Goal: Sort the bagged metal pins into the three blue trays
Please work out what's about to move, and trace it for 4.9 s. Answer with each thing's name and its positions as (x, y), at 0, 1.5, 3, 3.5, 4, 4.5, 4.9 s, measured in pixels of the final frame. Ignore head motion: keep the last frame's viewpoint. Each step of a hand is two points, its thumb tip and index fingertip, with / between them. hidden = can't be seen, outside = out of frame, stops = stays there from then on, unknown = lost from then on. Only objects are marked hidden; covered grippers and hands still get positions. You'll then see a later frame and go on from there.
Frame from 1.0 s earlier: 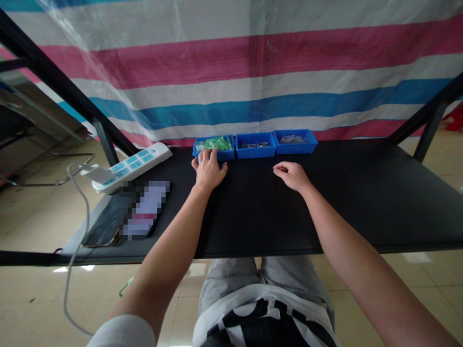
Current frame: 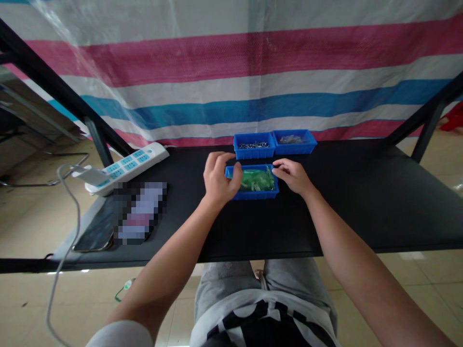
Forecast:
blue plastic tray: (252, 182) (259, 162) (263, 163) (254, 162) (204, 153) (206, 152) (212, 152)
bunch of green bags of pins: (255, 180) (257, 183) (260, 192) stops
left hand: (237, 166)/(235, 159) (235, 182)/(234, 180) (232, 172)/(233, 171) (230, 163)/(222, 170) (193, 161)/(191, 163) (208, 159)/(200, 149) (217, 167)/(217, 154)
right hand: (272, 171)/(273, 173) (285, 169)/(283, 166) (284, 165)/(295, 173) (293, 163)/(285, 164) (275, 167)/(275, 165) (271, 172)/(270, 166) (269, 176)/(270, 161)

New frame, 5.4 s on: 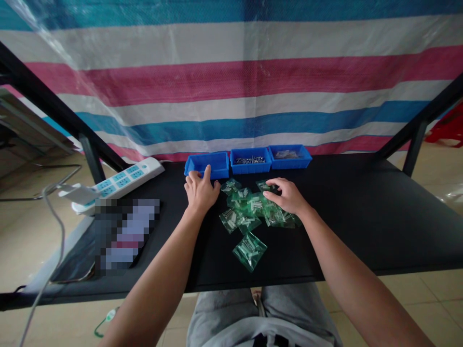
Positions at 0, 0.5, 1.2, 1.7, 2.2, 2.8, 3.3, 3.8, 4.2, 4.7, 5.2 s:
blue plastic tray: (250, 161) (250, 161) (250, 161) (250, 161) (250, 161) (250, 161) (256, 159) (264, 165) (262, 175) (259, 182) (260, 184)
bunch of loose metal pins: (250, 161) (250, 161) (250, 161) (250, 161) (250, 161) (250, 161) (259, 159) (264, 166) (261, 178) (260, 184) (261, 191)
left hand: (217, 182)/(208, 166) (219, 182)/(208, 165) (249, 201)/(252, 196) (251, 204)/(249, 190) (246, 195)/(243, 188) (237, 182)/(241, 175) (248, 167)/(249, 165) (249, 176)/(252, 175) (244, 189)/(252, 188) (238, 184)/(234, 168) (237, 195)/(231, 192)
right hand: (264, 193)/(263, 185) (263, 196)/(257, 183) (266, 192)/(263, 178) (260, 197)/(260, 183) (262, 192)/(267, 181) (265, 191)/(267, 186) (268, 187)/(267, 183) (287, 166)/(278, 174) (282, 175)/(276, 175) (279, 190)/(278, 173) (282, 196)/(278, 173)

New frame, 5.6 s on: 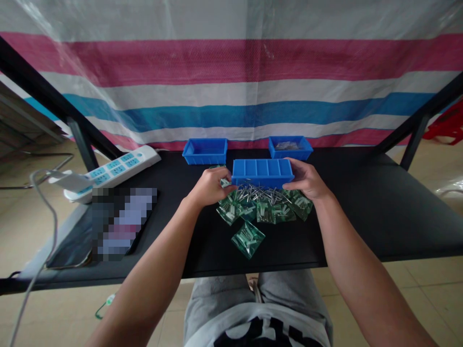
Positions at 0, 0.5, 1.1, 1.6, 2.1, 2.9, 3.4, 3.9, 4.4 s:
blue plastic tray: (263, 173) (265, 165) (264, 159) (253, 151) (244, 154) (245, 150) stops
left hand: (236, 187)/(229, 184) (236, 176)/(233, 174) (239, 179)/(239, 158) (237, 179)/(233, 167) (242, 187)/(238, 174) (242, 184)/(240, 174) (220, 171)/(210, 153) (254, 202)/(253, 168) (245, 241)/(253, 184)
right hand: (282, 188)/(280, 162) (281, 179)/(284, 153) (283, 164)/(283, 157) (277, 155)/(276, 158) (263, 148)/(270, 152) (254, 156)/(264, 155) (257, 157)/(265, 145) (281, 211)/(281, 177) (277, 239)/(271, 185)

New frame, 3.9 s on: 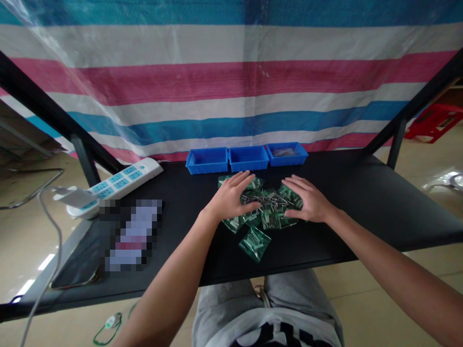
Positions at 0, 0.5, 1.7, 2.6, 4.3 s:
blue plastic tray: (287, 154) (287, 154) (305, 162) (267, 174) (300, 155)
bunch of clear bags of pins: (284, 152) (284, 152) (303, 161) (261, 180) (260, 196)
left hand: (258, 206)/(255, 175) (253, 245)/(256, 190) (251, 194)/(246, 181) (241, 188)/(239, 171) (267, 215)/(265, 193)
right hand: (284, 214)/(281, 181) (283, 240)/(273, 189) (322, 164)/(322, 160) (282, 196)/(277, 171) (317, 157)/(319, 159)

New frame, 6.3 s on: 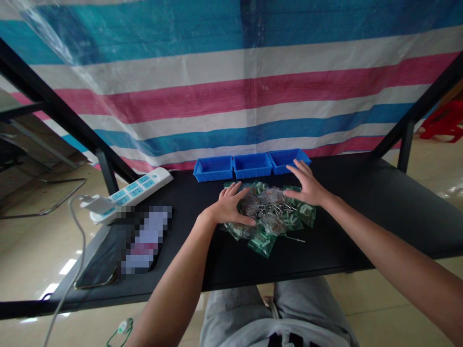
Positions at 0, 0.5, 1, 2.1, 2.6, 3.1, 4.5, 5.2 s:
bunch of green bags of pins: (269, 215) (266, 212) (262, 201) (265, 206) (264, 206) (263, 201) (267, 207) (264, 208)
bunch of loose metal pins: (273, 208) (265, 210) (260, 194) hidden hidden hidden (288, 215) (289, 214)
bunch of clear bags of pins: (263, 202) (267, 212) (261, 190) (252, 198) (261, 204) (263, 194) (253, 212) (251, 214)
left hand: (254, 226)/(250, 188) (264, 234)/(261, 191) (254, 204)/(252, 184) (248, 187)/(238, 185) (254, 231)/(249, 184) (261, 209)/(253, 179) (264, 224)/(258, 188) (242, 195)/(234, 181)
right hand: (284, 194)/(286, 168) (272, 235)/(264, 188) (262, 205)/(259, 180) (266, 190)/(275, 173) (275, 222)/(269, 177) (265, 205)/(265, 175) (282, 180)/(284, 181) (280, 182)/(282, 176)

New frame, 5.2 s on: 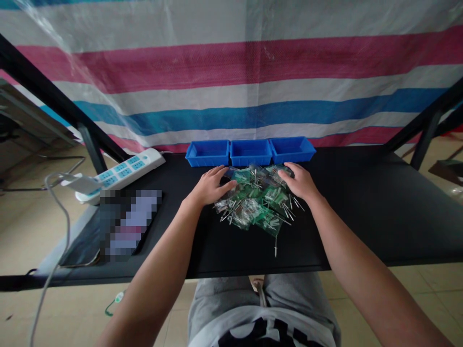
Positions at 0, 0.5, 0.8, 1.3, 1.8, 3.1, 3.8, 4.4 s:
bunch of clear bags of pins: (245, 204) (236, 204) (236, 204) (233, 205) (241, 205) stops
small green bag of pins: hidden hidden hidden hidden hidden (251, 176) (251, 173) (290, 147)
left hand: (236, 183)/(230, 168) (233, 178)/(226, 168) (228, 176)/(215, 171) (228, 170)/(225, 173) (238, 183)/(239, 172) (242, 179)/(245, 180) (245, 177)/(240, 166) (217, 165)/(214, 158)
right hand: (279, 173)/(282, 165) (276, 236)/(276, 183) (252, 247)/(251, 205) (251, 197)/(249, 181) (262, 177)/(262, 176) (255, 178)/(258, 179) (256, 179)/(257, 170) (286, 158)/(294, 142)

